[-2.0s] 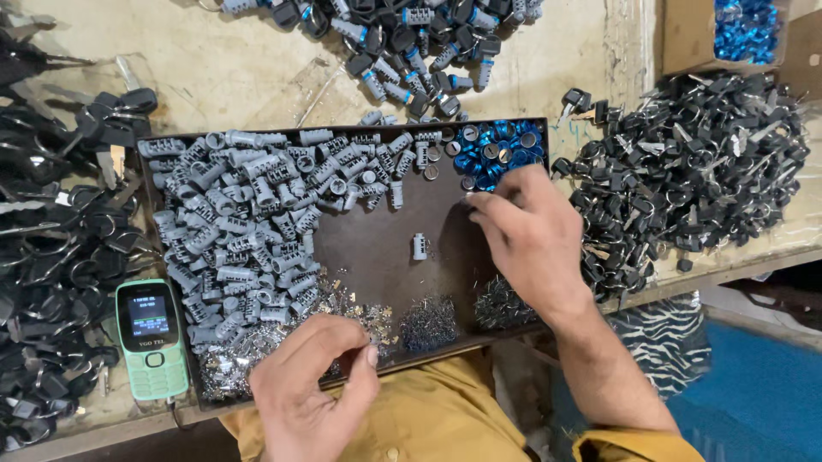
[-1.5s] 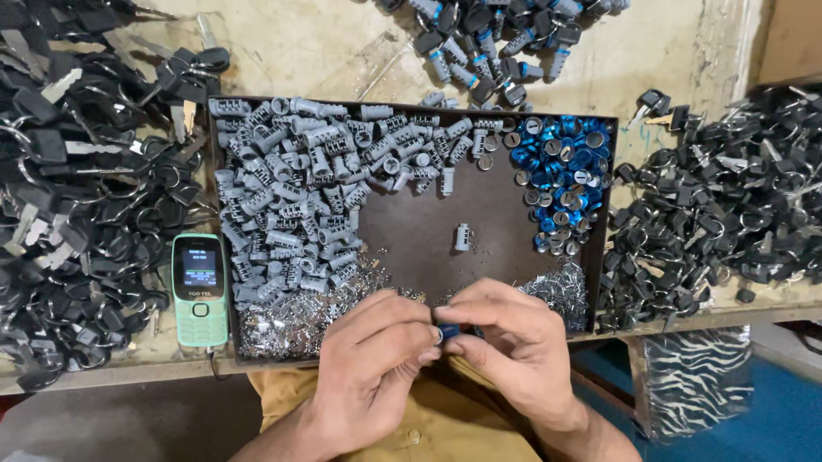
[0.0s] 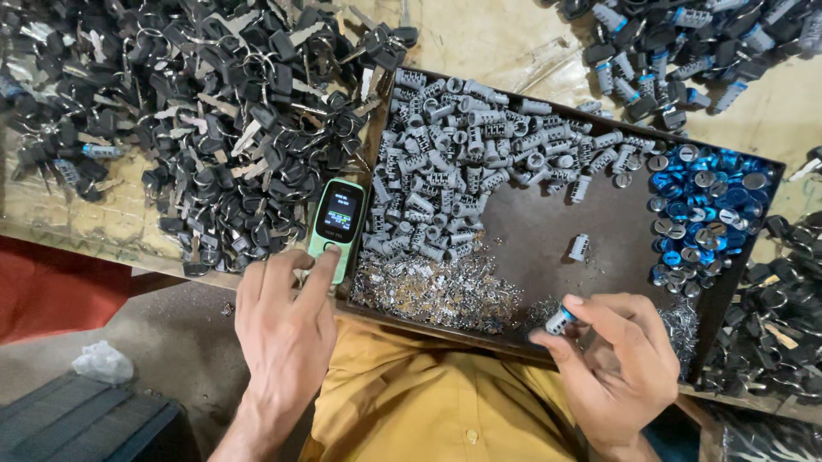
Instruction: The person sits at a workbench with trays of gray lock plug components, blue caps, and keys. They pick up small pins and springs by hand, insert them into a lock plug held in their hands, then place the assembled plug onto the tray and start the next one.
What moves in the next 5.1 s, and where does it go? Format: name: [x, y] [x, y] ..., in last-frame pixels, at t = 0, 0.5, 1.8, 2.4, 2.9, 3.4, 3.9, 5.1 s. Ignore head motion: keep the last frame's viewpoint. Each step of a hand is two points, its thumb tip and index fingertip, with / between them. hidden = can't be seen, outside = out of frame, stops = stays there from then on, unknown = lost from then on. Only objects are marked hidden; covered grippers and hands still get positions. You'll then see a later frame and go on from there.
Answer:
gray lock plug: [557, 322] [516, 383] [552, 364] [575, 342] hidden hidden hidden hidden
blue lock cap: [568, 313] hidden [564, 367] [593, 343] hidden hidden hidden hidden
black-headed keys on a ring: hidden hidden [596, 388] [620, 351] hidden hidden hidden hidden
left hand: [318, 288]/[331, 252] [514, 406]/[523, 387] [542, 361]/[570, 345] [517, 358]/[506, 306] [464, 333]/[465, 324] [455, 338]/[451, 320] [446, 349]/[445, 345] [477, 352]/[476, 350]
right hand: [537, 335]/[579, 304] [511, 389]/[529, 383] [596, 395]/[617, 405] [613, 346]/[619, 319] [486, 334]/[481, 309] [507, 338]/[485, 306] [488, 378]/[498, 375] [622, 296]/[606, 283]

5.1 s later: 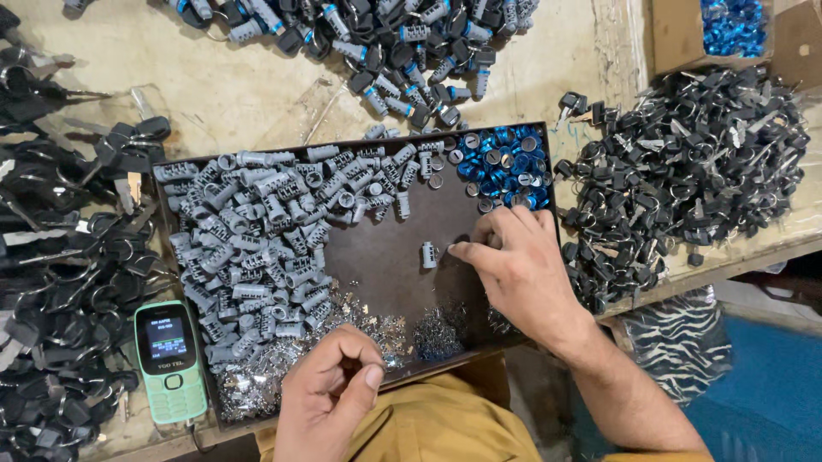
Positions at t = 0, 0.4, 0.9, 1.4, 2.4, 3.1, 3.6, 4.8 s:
gray lock plug: [429, 255] [429, 255] [429, 255] [429, 255] [429, 255] [429, 255] [429, 255] [432, 349]
tiny metal lock plate: hidden hidden [424, 346] [423, 345] hidden [441, 352] [443, 354] [412, 359]
left hand: [376, 374]/[374, 373] [410, 347]/[407, 351] [414, 351]/[416, 358] [414, 349]/[411, 356] [403, 369]/[400, 367] [429, 348]/[432, 357] [435, 355]/[431, 359] [407, 360]/[400, 367]
right hand: [473, 259]/[455, 254] [445, 335]/[446, 323] [431, 349]/[437, 337] [432, 346]/[431, 333] [556, 287]/[557, 296] [443, 358]/[457, 351] [447, 361]/[462, 352] [438, 354]/[422, 331]

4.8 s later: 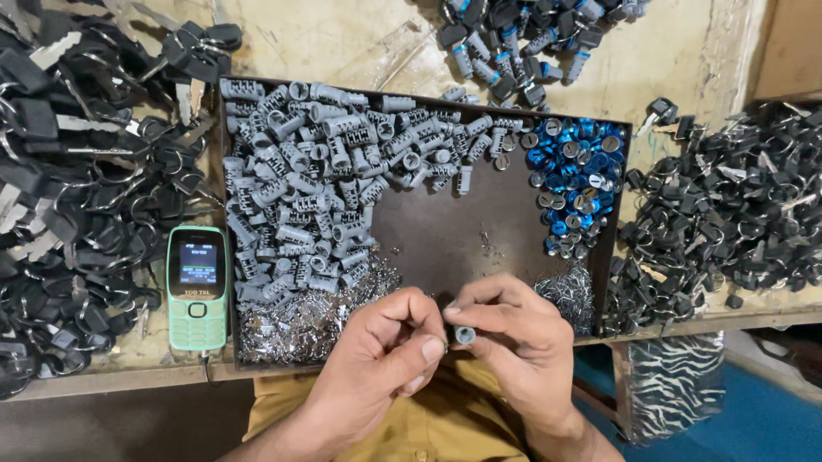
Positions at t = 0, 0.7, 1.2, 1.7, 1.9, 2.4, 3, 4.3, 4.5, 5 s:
gray lock plug: [465, 335] [445, 350] [448, 361] [452, 349] [451, 352] [448, 349] hidden [417, 337] [431, 337] [442, 332]
blue lock cap: hidden hidden hidden hidden hidden hidden [500, 225] [424, 337] [438, 336] [453, 333]
left hand: [440, 341]/[430, 346] [440, 355]/[417, 350] [443, 358]/[422, 353] [437, 344]/[424, 347] [443, 352]/[424, 350] [441, 354]/[442, 335] [415, 339]/[416, 327] [421, 343]/[429, 325] [431, 340]/[441, 324] [451, 332]/[459, 316]
right hand: [465, 341]/[455, 315] [457, 350]/[455, 331] [451, 366]/[458, 344] [456, 355]/[460, 334] [454, 359]/[463, 338] [437, 356]/[464, 330] [506, 234]/[508, 219] [628, 252]/[659, 218] [686, 238]/[713, 237] [504, 335]/[500, 321]

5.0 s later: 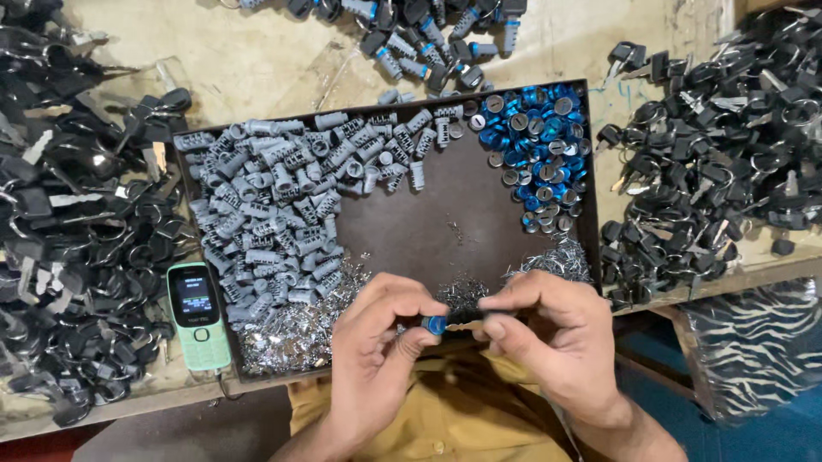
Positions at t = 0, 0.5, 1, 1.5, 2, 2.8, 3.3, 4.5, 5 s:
gray lock plug: [424, 326] [419, 330] [414, 334] [402, 340] [406, 351] [414, 368] [414, 247] [368, 218] [368, 218]
blue lock cap: [435, 326] [430, 329] [424, 333] [415, 337] [418, 349] [423, 369] [425, 250] [383, 216] [383, 216]
black-headed keys on a ring: [485, 322] [465, 336] [451, 325] [442, 329] [476, 340] [447, 364] hidden [416, 210] [416, 210]
left hand: [435, 325]/[438, 308] [420, 341]/[430, 316] [427, 343]/[421, 312] [415, 347]/[409, 324] [409, 347]/[425, 351] [417, 373]/[405, 352] [286, 343]/[249, 325] [306, 389]/[305, 360] [383, 378]/[383, 371]
right hand: [492, 321]/[488, 308] [459, 338]/[461, 331] [455, 331]/[448, 287] [437, 338]/[419, 294] [421, 371]/[413, 335] [450, 372]/[430, 329] [431, 268]/[413, 233] [378, 327]/[364, 320] [389, 379]/[380, 370]

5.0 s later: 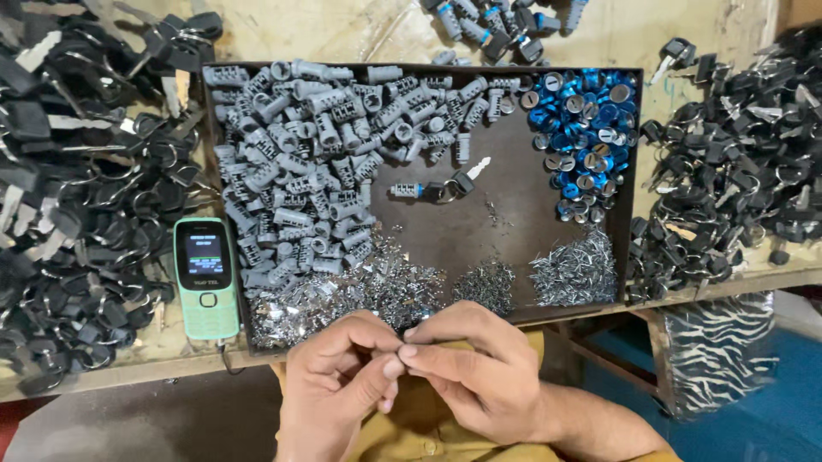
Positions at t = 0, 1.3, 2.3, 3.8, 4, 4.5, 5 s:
tiny metal lock plate: [401, 354] [403, 345] hidden hidden hidden hidden [471, 328]
left hand: [401, 359]/[399, 352] [403, 358]/[386, 338] [419, 348]/[412, 350] [453, 339]/[440, 339] [444, 341]/[435, 342] [451, 346]/[439, 346] [459, 322]/[459, 328]
right hand: [412, 360]/[411, 350] [425, 339]/[412, 323] [518, 210]/[495, 199] [476, 328]/[479, 312] [562, 241]/[572, 220] [546, 246]/[555, 239] [479, 334]/[492, 325]

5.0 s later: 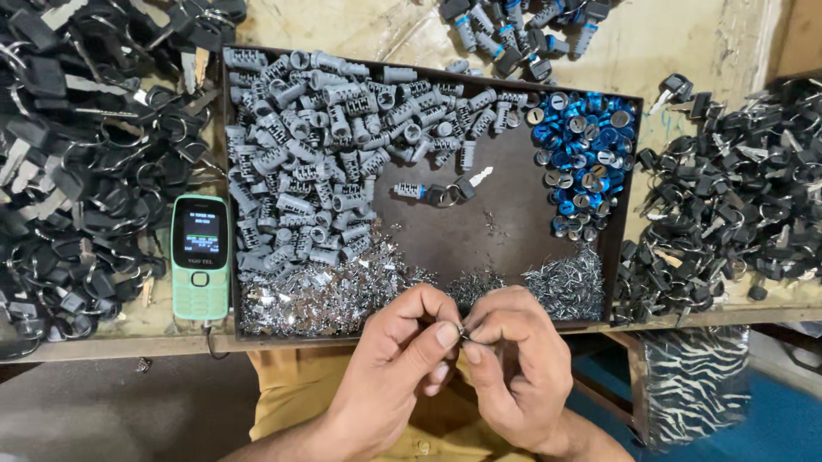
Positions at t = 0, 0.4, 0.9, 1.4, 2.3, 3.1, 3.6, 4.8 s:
gray lock plug: hidden hidden hidden hidden hidden [385, 191] [447, 327] [444, 345]
tiny metal lock plate: [462, 334] [448, 330] [461, 340] [459, 331] [452, 335] [440, 331] [433, 328] hidden
left hand: [451, 327]/[450, 333] [437, 327]/[438, 334] [455, 342]/[451, 345] [449, 327]/[448, 336] [445, 334]/[440, 338] [398, 327]/[393, 328] [424, 329]/[417, 336] [437, 356]/[416, 345]
right hand: [470, 340]/[483, 332] [566, 299]/[581, 292] [588, 300]/[592, 285] [483, 342]/[485, 339] [449, 343]/[471, 338] [388, 204]/[374, 176] [457, 330]/[453, 307] [446, 341]/[456, 327]

